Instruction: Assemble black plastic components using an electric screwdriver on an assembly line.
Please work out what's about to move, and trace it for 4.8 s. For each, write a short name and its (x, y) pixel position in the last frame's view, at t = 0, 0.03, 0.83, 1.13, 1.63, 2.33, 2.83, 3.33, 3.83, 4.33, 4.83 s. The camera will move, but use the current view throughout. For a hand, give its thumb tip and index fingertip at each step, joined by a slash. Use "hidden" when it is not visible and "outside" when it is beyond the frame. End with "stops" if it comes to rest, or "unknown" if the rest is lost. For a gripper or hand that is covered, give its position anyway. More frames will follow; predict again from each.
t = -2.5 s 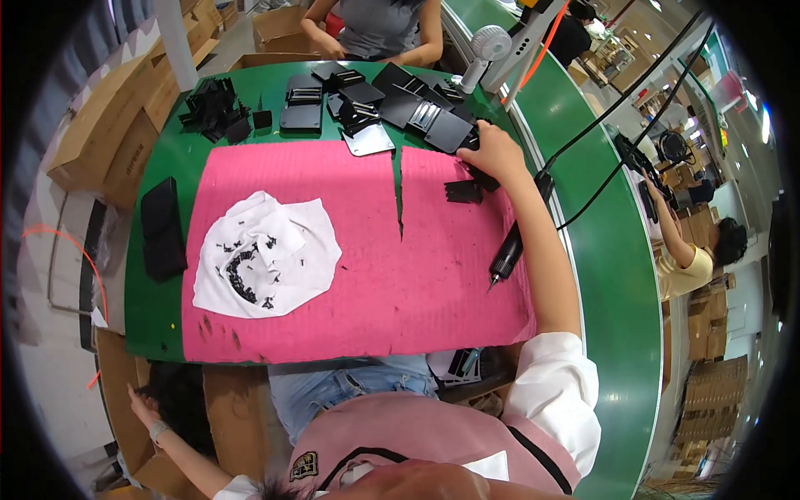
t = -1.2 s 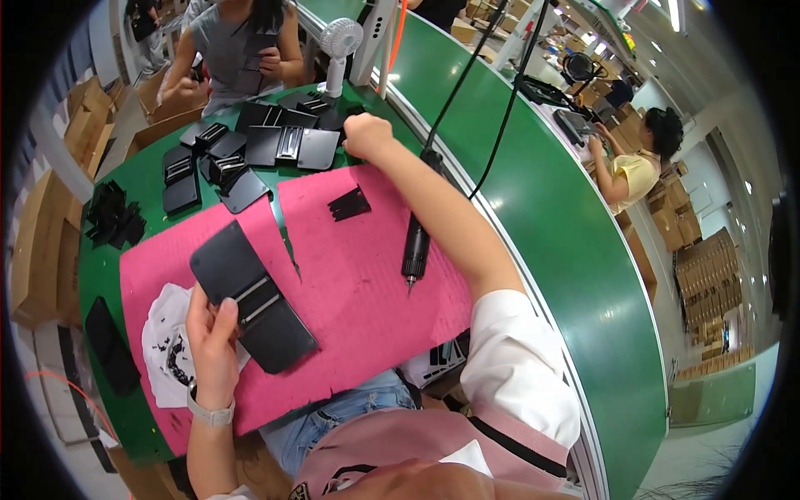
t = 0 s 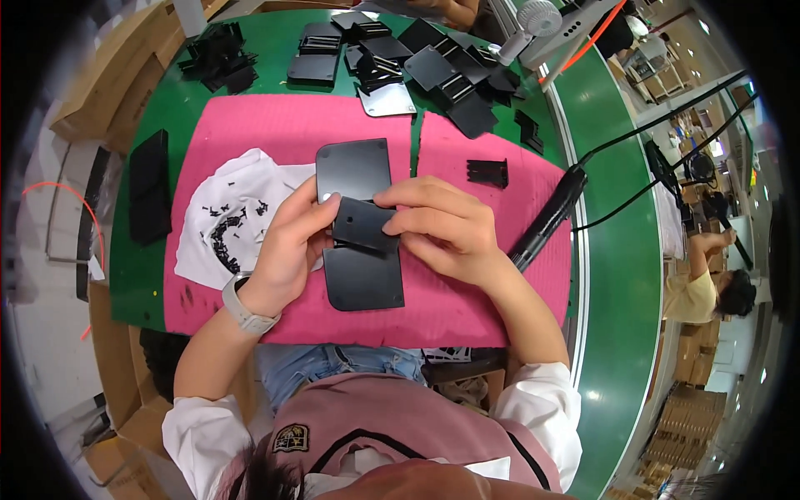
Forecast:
black hinged plastic stand: (360, 225) (361, 225) (363, 235) (366, 237) (377, 223) (403, 209) stops
small black plastic cover plate: (365, 225) (366, 225) (361, 235) (366, 241) (374, 224) (409, 204) stops
black electric screwdriver: (548, 219) (548, 219) (548, 219) (548, 219) (548, 219) (548, 219) (548, 219) (548, 219) (538, 214) (534, 208) (616, 266)
left hand: (338, 198)/(354, 178) (340, 198)/(357, 179) (342, 208)/(355, 189) (348, 216)/(359, 191) (316, 229)/(315, 192) (218, 230)/(213, 225) (219, 227)/(213, 222) (214, 221)/(210, 215) (220, 211)/(216, 210) (221, 206)/(221, 206) (329, 219)/(333, 239)
right hand: (409, 229)/(399, 222) (410, 229)/(400, 222) (392, 258)/(382, 236) (395, 265)/(385, 248) (398, 250)/(398, 231) (420, 227)/(413, 207) (432, 218)/(430, 193) (555, 198)/(563, 191) (536, 183)/(566, 177) (527, 194)/(545, 176) (630, 303)/(625, 218)

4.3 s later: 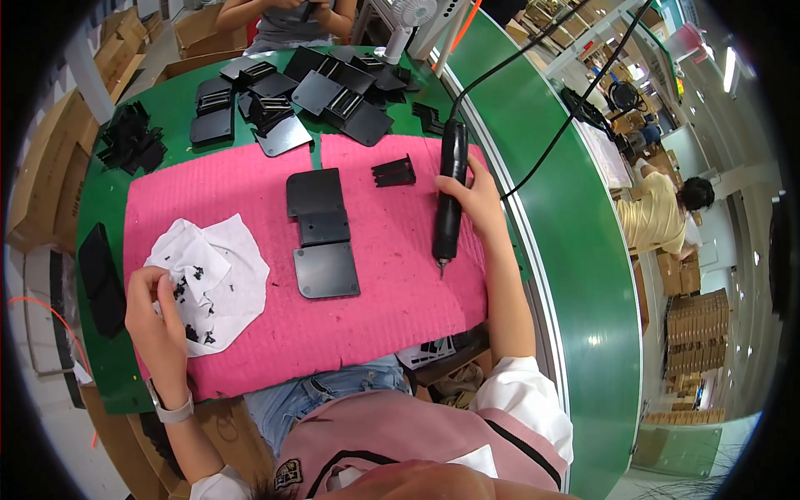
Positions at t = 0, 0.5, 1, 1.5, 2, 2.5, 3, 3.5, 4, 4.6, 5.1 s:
black electric screwdriver: (451, 191) (496, 225) (494, 263) (465, 253) (463, 261) (445, 244) (432, 236) (412, 239) (351, 239) (336, 180) (362, 152)
left hand: (164, 280)/(164, 280) (252, 265)/(261, 281) (355, 320)/(352, 317) (344, 311)/(342, 305) (346, 318)/(339, 310) (349, 320)/(340, 311) (355, 329)/(344, 319) (350, 336)/(342, 323) (286, 253)/(283, 259) (310, 220)/(296, 218) (312, 219)/(296, 220)
right hand: (440, 180)/(456, 157) (548, 251)/(515, 170) (596, 292)/(573, 220) (569, 281)/(539, 209) (561, 280)/(528, 209) (562, 252)/(517, 188) (550, 239)/(502, 181) (542, 222)/(488, 170) (495, 176)/(448, 110) (373, 157)/(372, 115) (352, 157)/(356, 127)

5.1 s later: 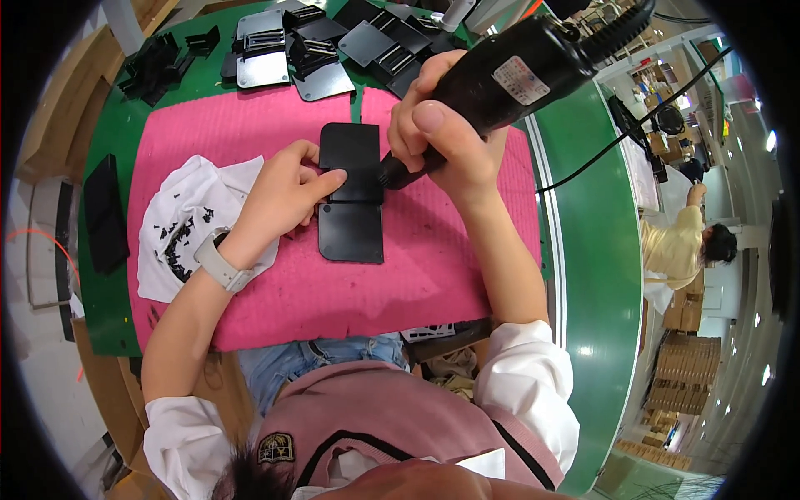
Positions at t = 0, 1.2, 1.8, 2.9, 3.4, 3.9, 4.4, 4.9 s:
black electric screwdriver: (481, 97) (507, 88) (518, 73) (478, 81) (444, 78) (397, 75) (399, 76) (471, 108)
left hand: (343, 174)/(325, 172) (286, 144)/(294, 134) (309, 177)/(312, 178) (316, 192)/(328, 178) (325, 181)/(317, 172) (332, 195)/(326, 178) (328, 191)/(324, 180) (337, 216)/(317, 158)
right hand: (411, 112)/(419, 81) (504, 105)/(445, 43) (558, 80)/(479, 20) (498, 56)/(432, 23) (419, 80)/(382, 37) (323, 134)/(335, 92) (323, 137)/(325, 95) (433, 108)/(442, 63)

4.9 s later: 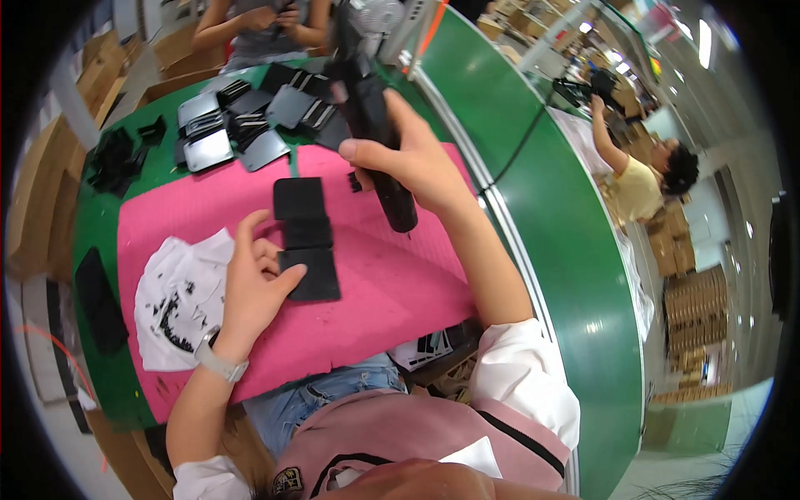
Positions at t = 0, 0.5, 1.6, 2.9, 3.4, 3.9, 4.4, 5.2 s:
black hinged plastic stand: (306, 239) (273, 255) (113, 481) hidden hidden hidden hidden hidden
black electric screwdriver: (374, 144) (428, 175) stops
black hinged plastic stand: hidden hidden hidden (225, 210) (252, 247) (250, 242) (259, 248) (266, 264)
small black plastic cover plate: hidden (406, 117) (406, 117) (406, 117) (385, 110) (370, 105) (286, 204) (261, 260)
left hand: (298, 265)/(270, 219) (261, 250)/(242, 219) (105, 489)/(103, 475) (215, 213)/(222, 195) (236, 248)/(238, 226) (234, 244)/(236, 226) (236, 244)/(246, 228) (252, 255)/(263, 238)
right hand: (344, 153)/(349, 111) (302, 252)/(292, 207) (323, 212)/(323, 214) (262, 246)/(238, 209) (396, 114)/(394, 108) (369, 115)/(371, 98) (306, 210)/(300, 196) (295, 275)/(273, 255)

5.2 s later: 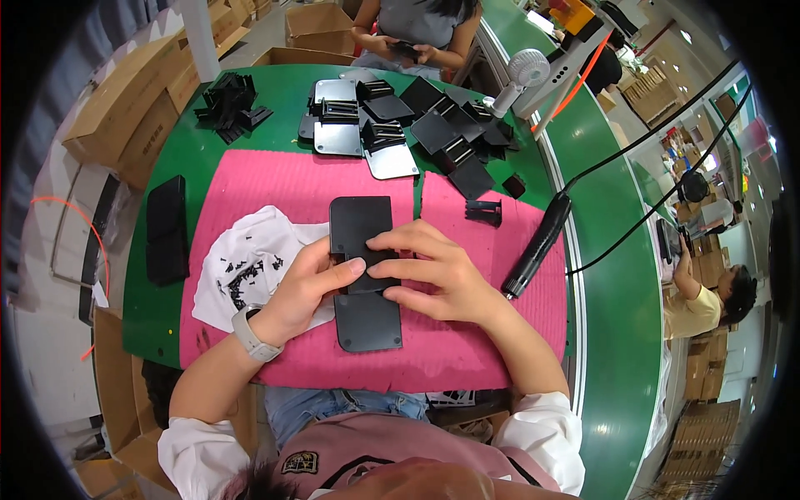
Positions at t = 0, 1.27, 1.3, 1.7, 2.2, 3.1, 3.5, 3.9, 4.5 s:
black electric screwdriver: (538, 246) (538, 246) (538, 246) (538, 246) (522, 235) (587, 328) (562, 283) (544, 245) (530, 229)
black hinged plastic stand: (365, 272) (403, 274) stops
small black plastic cover plate: (368, 270) (406, 270) stops
left hand: (361, 262)/(373, 249) (233, 267)/(225, 266) (232, 264)/(224, 264) (230, 255)/(225, 255) (259, 245)/(255, 246) (398, 320)/(396, 316) (395, 303)/(389, 281) (396, 261)/(381, 242) (397, 262)/(380, 245)
right hand: (393, 296)/(382, 271) (422, 290)/(413, 269) (422, 290)/(412, 269) (532, 219)/(552, 211) (517, 216)/(539, 222) (625, 352)/(599, 293) (618, 283)/(579, 232) (541, 241)/(515, 199) (496, 229)/(496, 204)

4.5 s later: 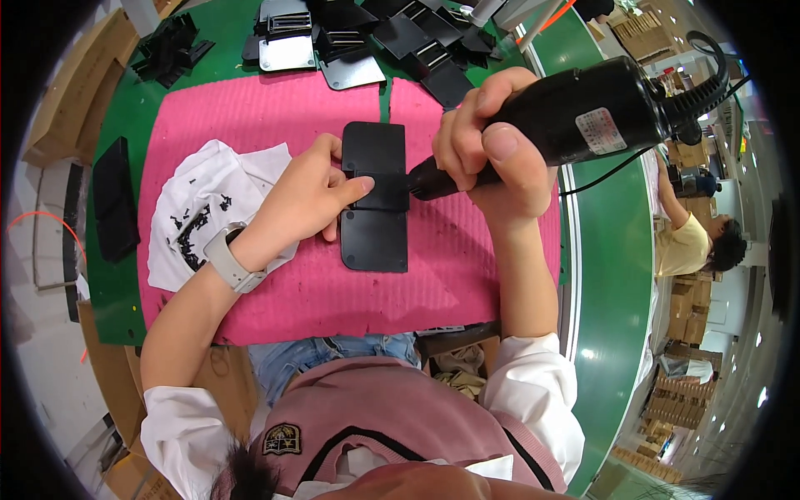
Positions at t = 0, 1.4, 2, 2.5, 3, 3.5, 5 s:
black electric screwdriver: (538, 131) (541, 194) (554, 200) (555, 226) (557, 201) (543, 145) (413, 94)
black hinged plastic stand: (374, 196) (376, 198) (376, 198) (376, 198) (376, 198) (373, 196) (369, 218)
left hand: (366, 182)/(346, 165) (227, 203)/(216, 204) (246, 200)/(241, 200) (370, 264)/(365, 253) (373, 256)/(366, 234) (355, 178)/(349, 168) (344, 193)/(344, 185)
right hand: (490, 130)/(487, 100) (528, 227)/(508, 158) (596, 226)/(560, 157) (631, 255)/(596, 193) (640, 205)/(598, 148) (540, 145)/(494, 80) (334, 186)/(344, 111)

